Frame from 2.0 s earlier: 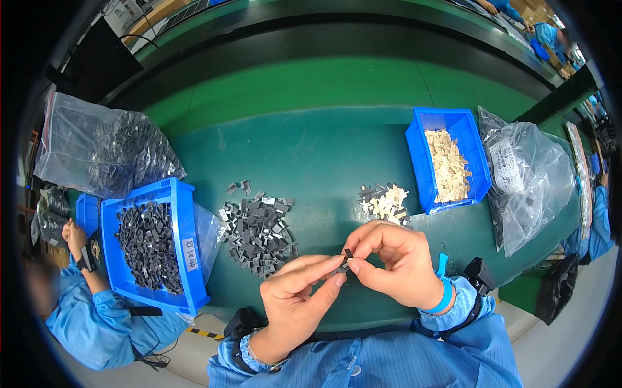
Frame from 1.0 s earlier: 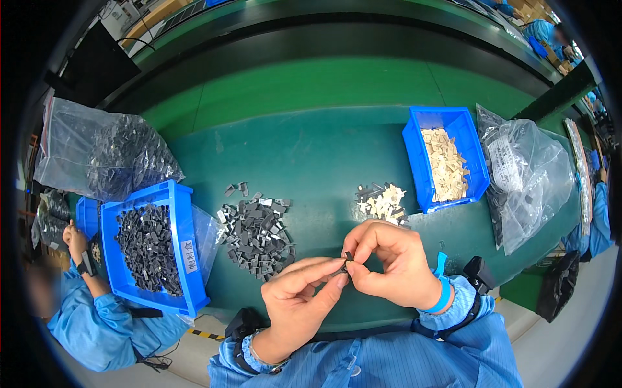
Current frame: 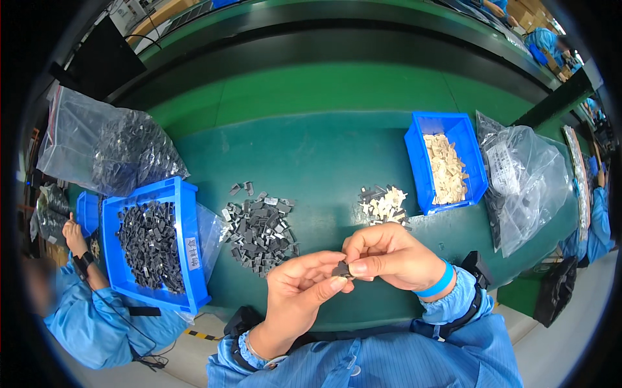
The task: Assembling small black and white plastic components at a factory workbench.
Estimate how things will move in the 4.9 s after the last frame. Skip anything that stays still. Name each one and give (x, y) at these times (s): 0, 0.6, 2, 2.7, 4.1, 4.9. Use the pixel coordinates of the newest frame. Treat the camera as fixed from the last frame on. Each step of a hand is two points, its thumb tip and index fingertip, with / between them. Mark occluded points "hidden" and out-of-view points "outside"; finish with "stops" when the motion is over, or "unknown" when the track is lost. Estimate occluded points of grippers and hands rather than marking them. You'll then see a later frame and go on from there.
small black adhesive strip: hidden hidden hidden (364, 232) (335, 272) (331, 269)
left hand: (339, 281)/(339, 254) (339, 278)/(338, 252) (278, 271)/(275, 247) (327, 270)/(347, 256) (333, 283)/(341, 276) (330, 280)/(328, 270)
right hand: (353, 269)/(351, 268) (348, 259)/(348, 267) (379, 216)/(377, 210) (369, 229)/(361, 224) (368, 266)/(359, 262) (352, 277)/(344, 272)

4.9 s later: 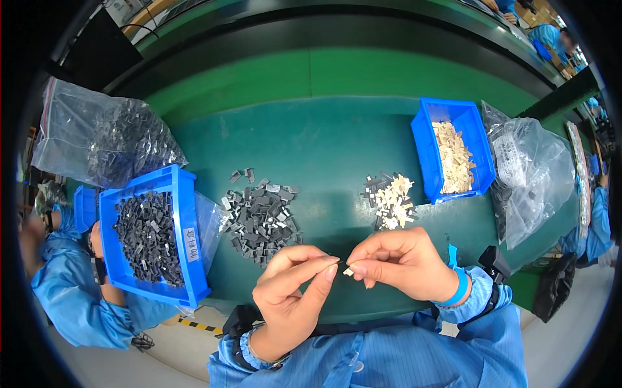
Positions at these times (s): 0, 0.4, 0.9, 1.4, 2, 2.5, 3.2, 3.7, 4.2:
small black adhesive strip: (336, 260) (346, 264) (350, 265) (311, 270) hidden hidden (396, 293) (419, 312) hidden
left hand: (335, 272)/(334, 261) (342, 274)/(341, 259) (343, 273)/(345, 262) (307, 279)/(312, 269) (298, 276)/(297, 278) (349, 293)/(358, 299) (293, 251)/(291, 234) (292, 210)/(287, 191) (283, 201)/(274, 187)
right hand: (359, 268)/(350, 263) (354, 270)/(344, 262) (359, 271)/(346, 265) (450, 194)/(444, 185) (417, 192)/(421, 191) (354, 291)/(344, 285) (419, 299)/(424, 287) (441, 313)/(447, 304) (383, 276)/(391, 268)

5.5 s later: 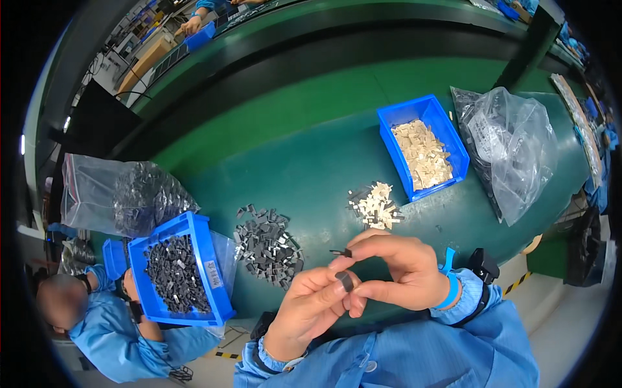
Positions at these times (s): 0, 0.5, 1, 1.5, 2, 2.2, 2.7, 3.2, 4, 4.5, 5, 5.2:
small black adhesive strip: (341, 253) (351, 235) (359, 242) (349, 256) (349, 257) (349, 257) (348, 258) (348, 259) (347, 275) (354, 266) (354, 292) hidden
small dark gray plastic shell: (345, 281) (359, 263) (345, 266) (342, 266) (342, 267) (342, 267) (342, 269) (343, 272) (346, 279) (352, 270) (353, 294) (261, 294)
left hand: (334, 283)/(353, 279) (352, 284)/(351, 255) (335, 278)/(339, 254) (343, 278)/(339, 254) stops
right hand: (360, 289)/(349, 251) (359, 276)/(359, 235) (363, 267)/(362, 242) (360, 265)/(359, 260) (356, 268)/(358, 261) (355, 269)/(358, 261) (351, 273)/(356, 264) (350, 273)/(357, 265) (359, 272)/(360, 273) (362, 264)/(360, 269) (358, 292)/(368, 279) (374, 247)/(378, 239)

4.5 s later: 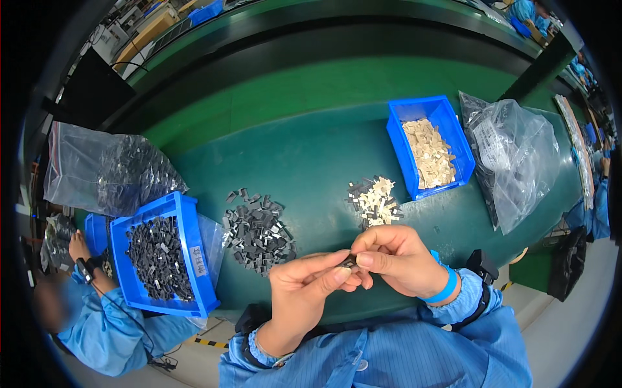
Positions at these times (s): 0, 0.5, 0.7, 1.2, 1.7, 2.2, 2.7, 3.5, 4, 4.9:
small black adhesive strip: (351, 259) (349, 287) hidden hidden hidden hidden hidden hidden hidden hidden
small dark gray plastic shell: (349, 263) (347, 289) (250, 286) hidden hidden hidden hidden hidden hidden hidden
small black adhesive strip: hidden hidden hidden hidden hidden (355, 231) (350, 229) (350, 258) (342, 257) (335, 257)
left hand: (343, 274)/(347, 250) (330, 295)/(342, 280) (245, 300)/(236, 273) (160, 265)/(146, 243) (330, 269)/(330, 247) (344, 240)/(365, 228) (339, 240)/(349, 235) (348, 265)/(350, 258) (342, 263)/(346, 257) (331, 262)/(331, 249)
right hand: (360, 257)/(358, 263) (353, 286)/(364, 274) (369, 240)/(375, 232) (365, 211)/(363, 203) (360, 211)/(358, 204) (363, 232)/(359, 223) (362, 220)/(357, 218) (357, 256)/(358, 247) (354, 258)/(352, 250) (344, 258)/(342, 257)

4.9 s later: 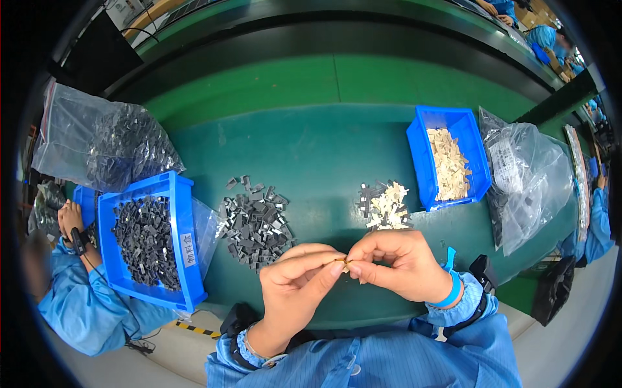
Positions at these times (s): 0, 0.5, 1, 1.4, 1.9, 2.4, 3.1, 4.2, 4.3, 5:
small black adhesive strip: (344, 263) (345, 255) (321, 250) (311, 262) (345, 293) (355, 281) hidden hidden hidden (334, 254)
small dark gray plastic shell: hidden hidden hidden hidden hidden hidden hidden (343, 268) (341, 270) (331, 264)
left hand: (340, 268)/(342, 255) (339, 266)/(340, 252) (311, 256)/(319, 248) (307, 268)/(300, 260) (333, 297)/(346, 303) (344, 281)/(336, 266) (274, 198)/(275, 196) (329, 275)/(337, 256) (328, 276)/(338, 255) (319, 274)/(321, 248)
right hand: (354, 265)/(352, 263) (353, 261)/(344, 258) (398, 236)/(395, 231) (475, 164)/(475, 158) (368, 278)/(364, 270) (363, 281)/(368, 274) (385, 232)/(387, 233) (345, 282)/(357, 252) (345, 282)/(356, 253) (341, 270)/(345, 251)

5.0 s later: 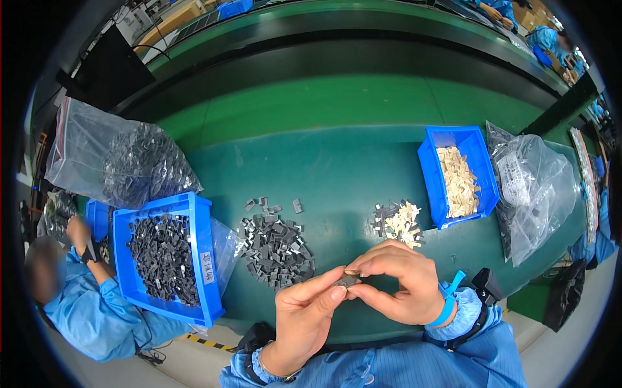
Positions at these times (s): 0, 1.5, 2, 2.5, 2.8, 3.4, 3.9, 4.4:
small black adhesive strip: (352, 272) (349, 268) (342, 280) (350, 282) (355, 294) (357, 284) hidden hidden
small dark gray plastic shell: (348, 281) (343, 279) (339, 285) (348, 286) (354, 296) (355, 288) (142, 290) hidden
left hand: (336, 291)/(339, 266) (343, 290)/(338, 271) (339, 296)/(335, 278) (347, 300)/(347, 271) (355, 300)/(348, 267) (344, 302)/(353, 280) (148, 304)/(130, 290) (209, 291)/(205, 273)
right hand: (358, 287)/(362, 269) (352, 281)/(362, 274) (352, 279)/(364, 267) (363, 279)/(360, 282) (358, 292)/(361, 291) (353, 289)/(366, 280) (412, 239)/(415, 230) (389, 228)/(393, 226)

